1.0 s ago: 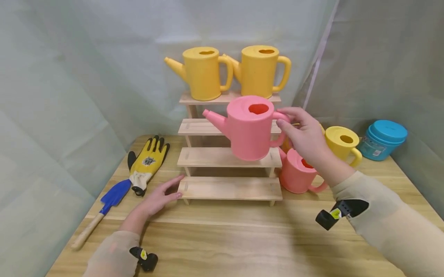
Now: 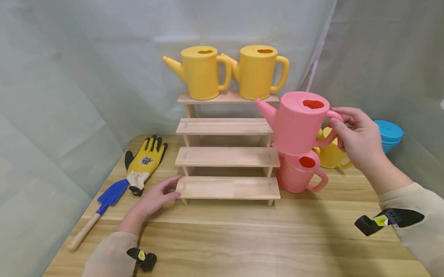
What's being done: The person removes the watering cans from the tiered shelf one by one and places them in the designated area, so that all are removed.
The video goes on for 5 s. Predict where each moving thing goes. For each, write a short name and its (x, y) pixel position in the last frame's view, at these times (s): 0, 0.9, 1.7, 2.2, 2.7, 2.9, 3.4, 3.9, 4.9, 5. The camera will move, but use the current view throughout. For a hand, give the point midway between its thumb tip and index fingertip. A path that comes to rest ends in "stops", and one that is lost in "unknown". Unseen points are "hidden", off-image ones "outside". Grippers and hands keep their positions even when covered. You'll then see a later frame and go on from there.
pink watering can: (298, 124) (342, 125) (358, 142) (357, 153) (348, 162) (350, 163) (348, 170) (346, 173) stops
right hand: (324, 115) (371, 121) (386, 141) (383, 156) (371, 164) (370, 166) (367, 175) (364, 179) (361, 184) (362, 183)

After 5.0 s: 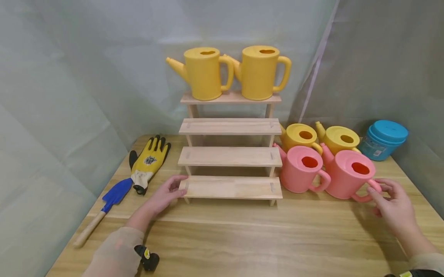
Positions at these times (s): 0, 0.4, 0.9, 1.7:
right hand: (365, 183) (388, 163) (365, 117) (307, 75)

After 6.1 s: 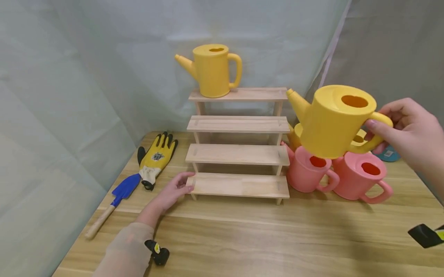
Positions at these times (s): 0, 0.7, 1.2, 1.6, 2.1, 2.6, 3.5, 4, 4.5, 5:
yellow watering can: (336, 122) (330, 162) (320, 188) (319, 193) (323, 199) (322, 202) stops
right hand: (365, 122) (356, 167) (344, 192) (343, 201) (343, 206) (341, 211) (340, 208) (349, 197) (344, 164) (314, 132)

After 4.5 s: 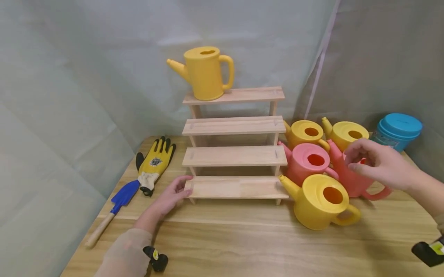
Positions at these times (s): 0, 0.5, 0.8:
right hand: (341, 162) (309, 131) (285, 112)

